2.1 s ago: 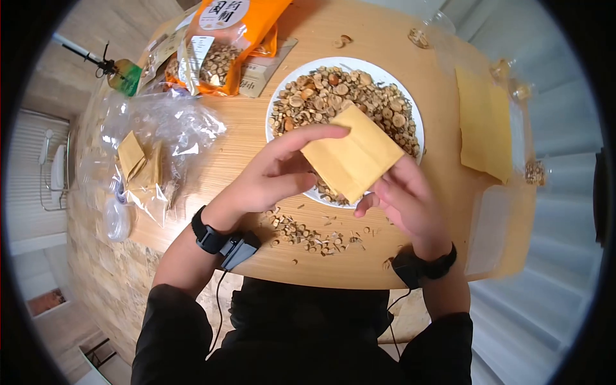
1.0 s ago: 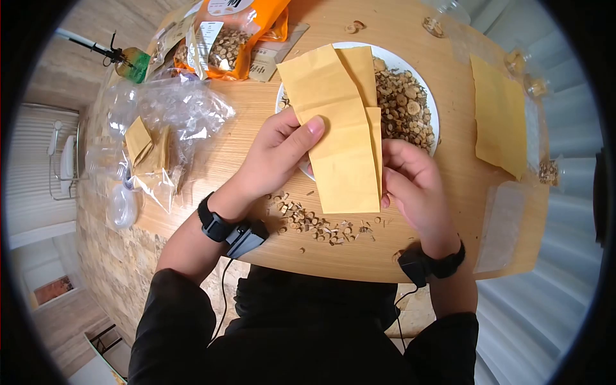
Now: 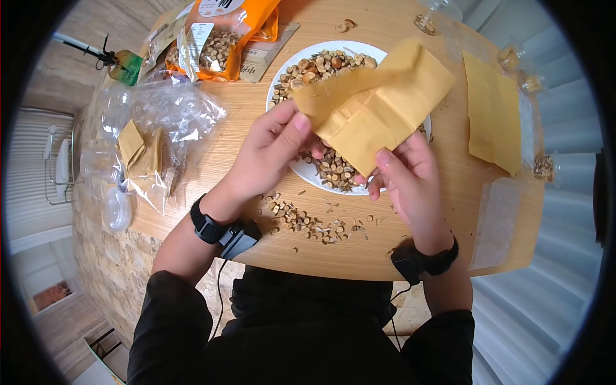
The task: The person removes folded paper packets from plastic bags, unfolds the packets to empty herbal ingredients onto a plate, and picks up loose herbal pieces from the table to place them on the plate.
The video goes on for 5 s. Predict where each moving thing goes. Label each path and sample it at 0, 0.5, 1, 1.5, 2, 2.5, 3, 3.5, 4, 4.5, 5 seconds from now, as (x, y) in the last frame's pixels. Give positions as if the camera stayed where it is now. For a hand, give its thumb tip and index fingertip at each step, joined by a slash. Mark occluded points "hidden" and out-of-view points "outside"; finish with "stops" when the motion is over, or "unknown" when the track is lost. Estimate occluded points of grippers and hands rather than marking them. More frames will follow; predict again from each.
yellow paper packet: (375, 108) (347, 80) (359, 81) (380, 69) (382, 69) (387, 87) (392, 105) (400, 115) (442, 114) (426, 136) (437, 122)
left hand: (310, 128)/(327, 109) (295, 114)/(326, 121) (306, 129)/(343, 142) (259, 88)/(326, 90) (280, 97)/(317, 94) (294, 114)/(316, 101) (296, 110)/(322, 110) (292, 103)/(325, 100) (260, 89)/(302, 73) (260, 93)/(309, 83) (255, 92)/(306, 80)
right hand: (382, 150)/(377, 122) (389, 143)/(385, 122) (380, 147)/(381, 110) (427, 127)/(402, 116) (468, 122)/(418, 101) (448, 126)/(411, 106) (446, 140)/(445, 121) (473, 119)/(442, 100) (511, 132)/(483, 109) (503, 132)/(473, 106) (521, 124)/(508, 102)

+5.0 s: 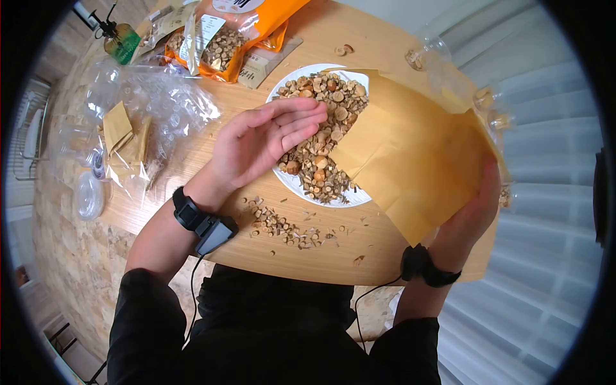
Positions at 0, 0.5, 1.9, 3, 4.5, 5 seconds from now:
yellow paper packet: (414, 154) (367, 170) (418, 176) (464, 145) stops
left hand: (271, 105)/(314, 101) (257, 128)/(297, 123) (270, 99)/(315, 122) (261, 103)/(297, 130) (110, 134)/(94, 123) (98, 129)/(95, 119)
right hand: (484, 164)/(476, 145) (446, 183)/(435, 170) (472, 221)/(479, 210) (491, 157)/(492, 149) (438, 174)/(414, 168) (436, 174)/(413, 166)

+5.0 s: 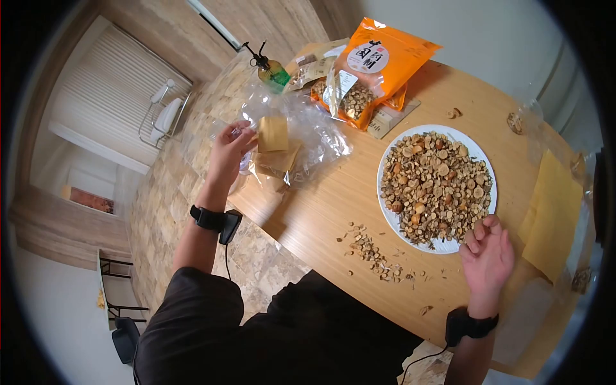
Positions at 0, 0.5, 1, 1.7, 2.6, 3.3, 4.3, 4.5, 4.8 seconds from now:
yellow paper packet: (272, 134) (379, 152) (472, 226) (475, 214) (485, 213) (482, 220) (472, 228) stops
clear plastic bag: (296, 128) (396, 111) (464, 198) (445, 196) (455, 200) (447, 211) (448, 213) stops
left hand: (251, 131)/(250, 124) (323, 142)/(332, 130) (426, 213)/(442, 195) (405, 172)/(410, 145) (397, 162)/(404, 159) (402, 163)/(403, 165) (402, 171)/(422, 174) (405, 182)/(425, 179) (408, 184)/(433, 182)
right hand: (509, 229)/(489, 219) (492, 268)/(455, 215) (473, 247)/(465, 221) (500, 231)/(479, 217) (496, 225)/(484, 209) (496, 224)/(486, 216) (503, 227)/(474, 219) stops

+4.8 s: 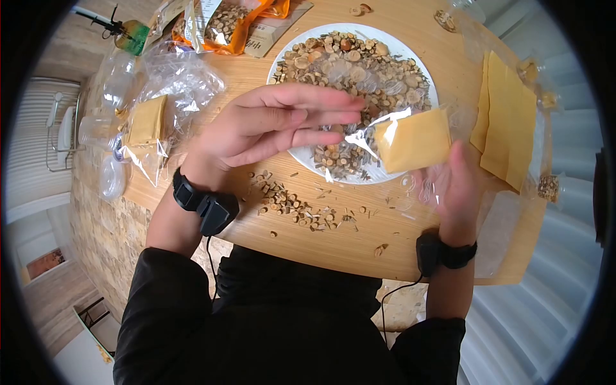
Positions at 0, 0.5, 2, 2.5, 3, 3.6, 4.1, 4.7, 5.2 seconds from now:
yellow paper packet: (413, 141) (375, 177) (323, 80) (332, 100) (320, 86) (331, 100) (324, 84) (331, 92) (327, 94)
clear plastic bag: (375, 135) (351, 164) (428, 137) (372, 122) (346, 163) (372, 128) (522, 179) (492, 239) (494, 238)
left hand: (306, 106)/(347, 93) (326, 174)/(357, 154) (299, 88)/(328, 89) (310, 106)/(324, 112) (299, 87)/(316, 104) (324, 116)/(324, 126) (300, 93)/(314, 91) (311, 109)/(320, 104) (304, 113)/(318, 102)
right hand: (459, 138)/(417, 130) (440, 165)/(380, 145) (498, 158)/(485, 123) (452, 144)/(406, 112) (425, 149)/(383, 143) (466, 127)/(426, 100) (560, 194)/(548, 150) (503, 282)/(510, 271) (501, 273)/(514, 271)

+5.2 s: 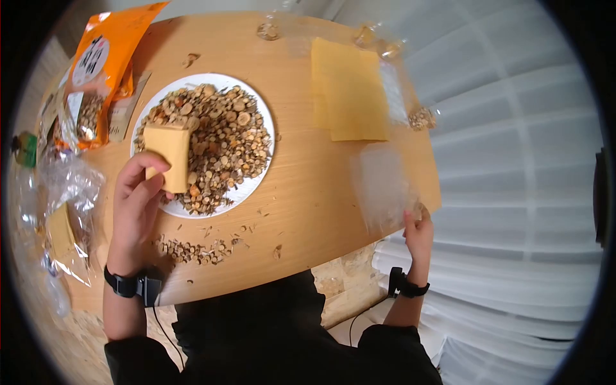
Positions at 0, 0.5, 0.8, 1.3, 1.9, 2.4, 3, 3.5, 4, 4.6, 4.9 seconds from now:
yellow paper packet: (167, 158) (174, 159) (186, 170) (202, 181) (193, 188) (199, 185) (206, 169) (209, 161) (208, 162) (199, 142) (197, 135)
clear plastic bag: (385, 188) (371, 190) stops
left hand: (157, 180)/(162, 168) (168, 195)/(172, 161) (167, 194)/(176, 166) (187, 199)/(188, 155) (188, 188)/(170, 146) (191, 192)/(174, 154) (153, 172)/(164, 158) (166, 202)/(170, 144) (156, 177)/(170, 142) (131, 156)/(166, 138) (142, 170)/(178, 152)
right hand: (406, 211)/(420, 202) (387, 210)/(383, 186) (243, 187)/(230, 163) (224, 176)/(211, 155) (207, 245)/(191, 178) (209, 224)/(198, 175) (242, 154)/(205, 167) (271, 136)/(226, 146) (269, 136)/(224, 147) (258, 141)/(219, 152) (267, 138)/(226, 142)

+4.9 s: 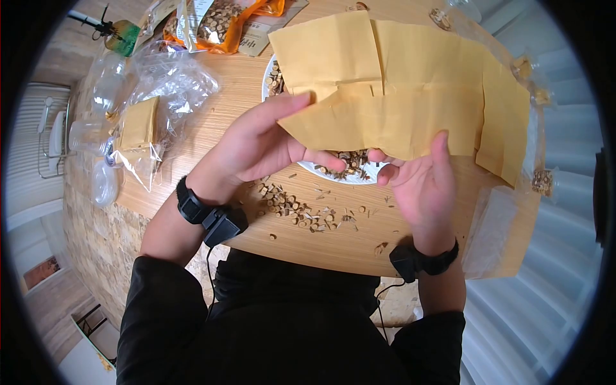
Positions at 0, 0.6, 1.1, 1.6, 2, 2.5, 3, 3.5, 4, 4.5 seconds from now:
yellow paper packet: (380, 87) (377, 71) (366, 100) (359, 100) (401, 88) (412, 85) (416, 79) (420, 74) (428, 74) (428, 75)
left hand: (296, 91)/(347, 94) (321, 135)/(340, 124) (339, 134)/(342, 100) (320, 117)/(337, 100) (308, 82)/(326, 63) (333, 117)/(334, 68) (313, 97)/(321, 86) (310, 91)/(320, 82) (311, 96)/(322, 84) (315, 96)/(318, 65)
right hand: (450, 133)/(403, 112) (456, 135)/(405, 104) (411, 178)/(360, 134) (421, 147)/(396, 114) (448, 135)/(400, 105) (452, 135)/(399, 102) (466, 131)/(421, 95) (476, 136)/(440, 89) (474, 144)/(450, 94) (471, 161)/(450, 98)

